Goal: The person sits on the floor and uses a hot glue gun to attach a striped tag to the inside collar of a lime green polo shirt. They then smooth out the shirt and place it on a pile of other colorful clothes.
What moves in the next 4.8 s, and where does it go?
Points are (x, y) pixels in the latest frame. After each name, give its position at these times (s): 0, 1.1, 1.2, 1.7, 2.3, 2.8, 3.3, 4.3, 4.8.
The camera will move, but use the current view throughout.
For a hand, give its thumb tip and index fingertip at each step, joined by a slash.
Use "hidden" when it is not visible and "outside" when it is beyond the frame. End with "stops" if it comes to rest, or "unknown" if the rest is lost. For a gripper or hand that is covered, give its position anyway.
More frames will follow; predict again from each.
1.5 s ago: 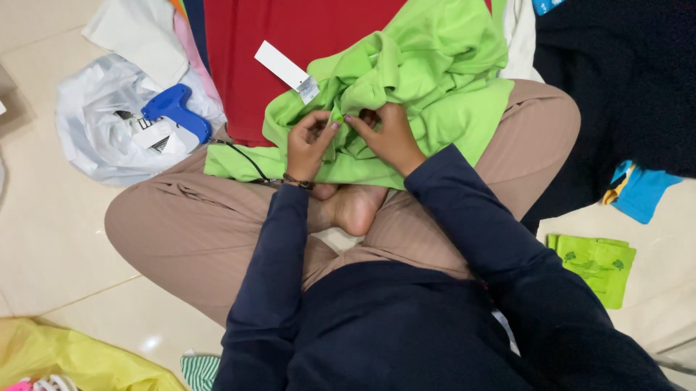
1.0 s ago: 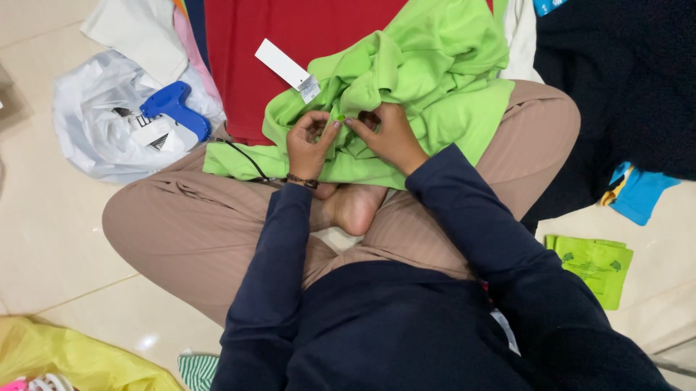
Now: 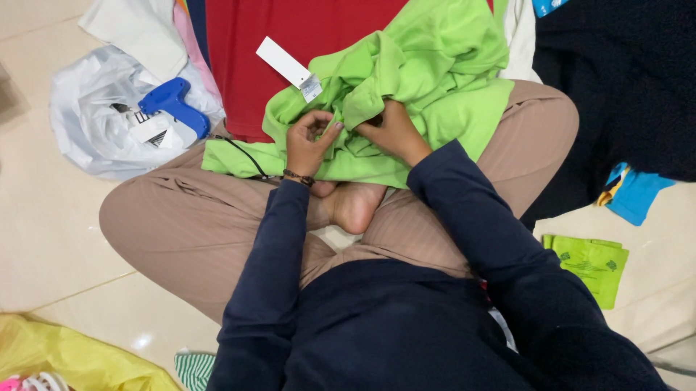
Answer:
left hand: (342, 125)/(333, 119) (338, 128)/(336, 125) (338, 128)/(336, 123) (337, 124)/(335, 119) (337, 130)/(335, 116) (332, 130)/(335, 115) (338, 128)/(335, 121) (338, 125)/(340, 118) (329, 143)/(336, 114)
right hand: (356, 128)/(356, 106) (344, 141)/(353, 100) (344, 141)/(353, 100) (348, 136)/(353, 93) (353, 127)/(346, 116) (350, 139)/(341, 138) (348, 125)/(352, 124) (351, 122)/(355, 134) (361, 98)/(363, 99)

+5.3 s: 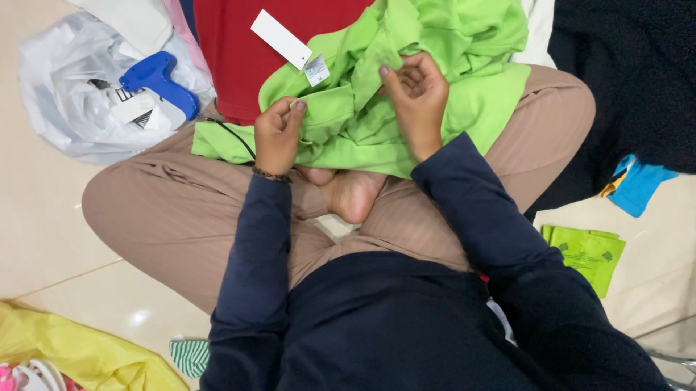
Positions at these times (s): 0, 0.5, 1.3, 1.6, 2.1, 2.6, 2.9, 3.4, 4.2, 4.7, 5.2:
lime green polo shirt: (398, 85) (401, 85) (399, 84) (398, 84) (396, 85) (396, 84) (395, 82) (393, 84) (393, 82) (395, 83) (386, 93)
left hand: (301, 107)/(307, 107) (301, 101)/(303, 123) (316, 111)/(317, 108) (316, 110)/(316, 110) (314, 108)/(311, 113) (322, 116)/(317, 116) (319, 117)/(316, 115) (318, 120)/(316, 114) (327, 122)/(322, 118) (329, 121)/(325, 115) (355, 154)/(338, 141)
right hand: (382, 74)/(398, 66) (336, 117)/(333, 109) (335, 114)/(335, 104) (332, 115)/(333, 107) (330, 120)/(328, 108) (326, 126)/(335, 118) (321, 128)/(334, 122) (323, 128)/(332, 122) (321, 128)/(341, 120) (330, 121)/(339, 115) (369, 81)/(379, 73)

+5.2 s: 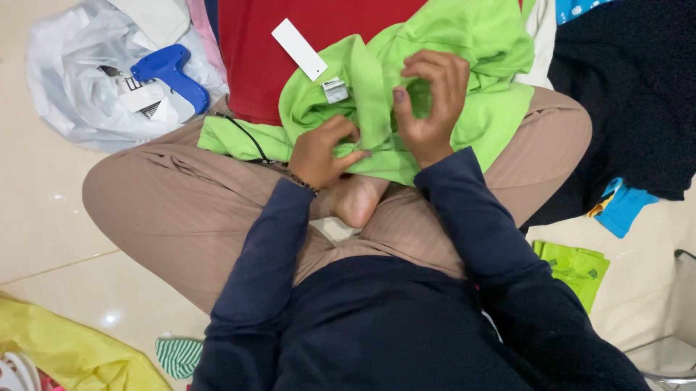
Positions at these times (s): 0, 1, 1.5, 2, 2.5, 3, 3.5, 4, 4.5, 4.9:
lime green polo shirt: (405, 98) (407, 98) (405, 97) (405, 98) (405, 98) (405, 99) (405, 99) (401, 101) (400, 107) (391, 111)
striped hang tag with white back: (299, 49) (299, 49) (299, 49) (318, 131) (336, 106) (332, 103) (338, 104) (345, 61) stops
left hand: (367, 156)/(351, 142) (312, 125)/(313, 106) (300, 100)/(289, 81) (299, 95)/(294, 89) (294, 94)/(295, 87) (297, 98)/(296, 88) (296, 97)/(297, 92) (281, 97)/(294, 97) (315, 126)/(321, 121) (301, 123)/(287, 97)
right hand: (394, 85)/(403, 77) (378, 101)/(366, 97) (357, 91)/(362, 55) (321, 133)/(322, 108) (345, 104)/(331, 105) (343, 109)/(332, 105) (352, 100)/(338, 81) (374, 75)/(386, 79) (452, 43)/(431, 58) (437, 70)/(435, 48)

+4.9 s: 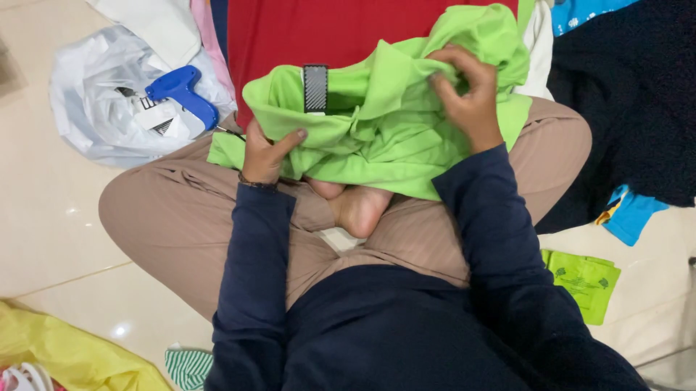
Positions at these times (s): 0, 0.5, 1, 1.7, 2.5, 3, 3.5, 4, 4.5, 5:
lime green polo shirt: (389, 122) (390, 122) (386, 122) (387, 121) (381, 119) (391, 126) (407, 125) (402, 113) (402, 118) (372, 123)
left hand: (301, 135)/(288, 110) (304, 130)/(293, 96) (272, 127)/(275, 110) (301, 128)/(290, 116) (241, 112)/(241, 105) (382, 67)/(365, 48) (361, 52)/(364, 55) (367, 67)/(368, 57) (278, 109)/(262, 81) (268, 111)/(268, 97)
right hand: (433, 81)/(430, 61) (436, 67)/(439, 58) (459, 74)/(439, 42) (439, 54)/(448, 59) (387, 74)/(382, 70) (412, 105)/(408, 113) (471, 83)/(480, 62) (485, 48)/(501, 13) (476, 36)/(487, 11) (411, 39)/(415, 35)

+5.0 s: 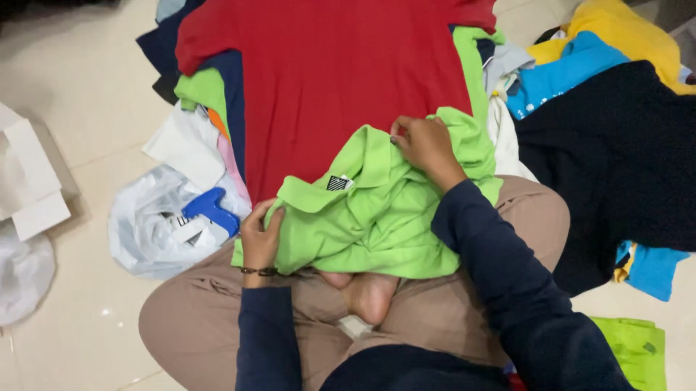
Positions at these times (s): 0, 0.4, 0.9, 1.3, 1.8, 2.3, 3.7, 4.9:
lime green polo shirt: (372, 209) (375, 210) (344, 138) (350, 113) (350, 106) (345, 108) (346, 98) (356, 117)
left hand: (283, 211)/(282, 200) (279, 155)/(286, 144) (250, 11)/outside (331, 54)/(304, 29) (324, 56)/(301, 27) (322, 57)/(300, 28) (329, 111)/(312, 89) (314, 174)/(319, 166)
right hand: (394, 139)/(397, 136) (427, 104)/(426, 96) outside (357, 38)/(368, 12) (373, 30)/(386, 8) (353, 44)/(361, 15) (355, 106)/(359, 79) (395, 166)/(391, 150)

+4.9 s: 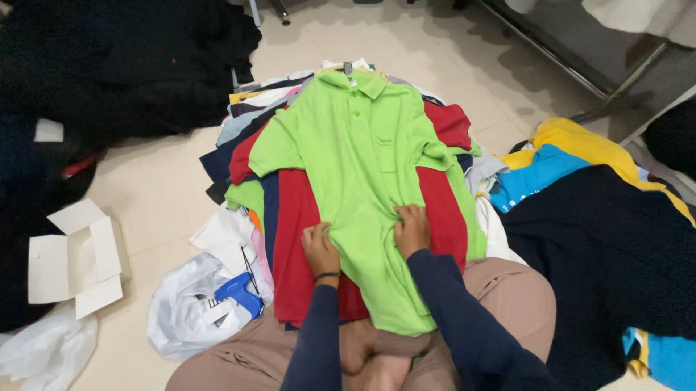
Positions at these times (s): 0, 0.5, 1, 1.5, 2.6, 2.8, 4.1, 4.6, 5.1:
lime green polo shirt: (361, 185) (363, 182) (361, 174) (369, 170) (362, 158) (357, 145) (368, 161) (365, 165) (362, 171)
left hand: (327, 232)/(331, 224) (326, 211)/(312, 194) (303, 178)/(285, 167) (279, 153)/(256, 158) (234, 137)/(220, 137) (223, 122)/(208, 119) (299, 137)/(277, 123) (295, 139)/(274, 125) (315, 163)/(303, 145)
right hand: (398, 224)/(394, 210) (358, 190)/(365, 163) (333, 178)/(334, 160) (316, 138)/(324, 118) (288, 120)/(282, 104) (289, 100)/(283, 92) (295, 111)/(300, 97) (312, 155)/(309, 134) (321, 181)/(317, 157)

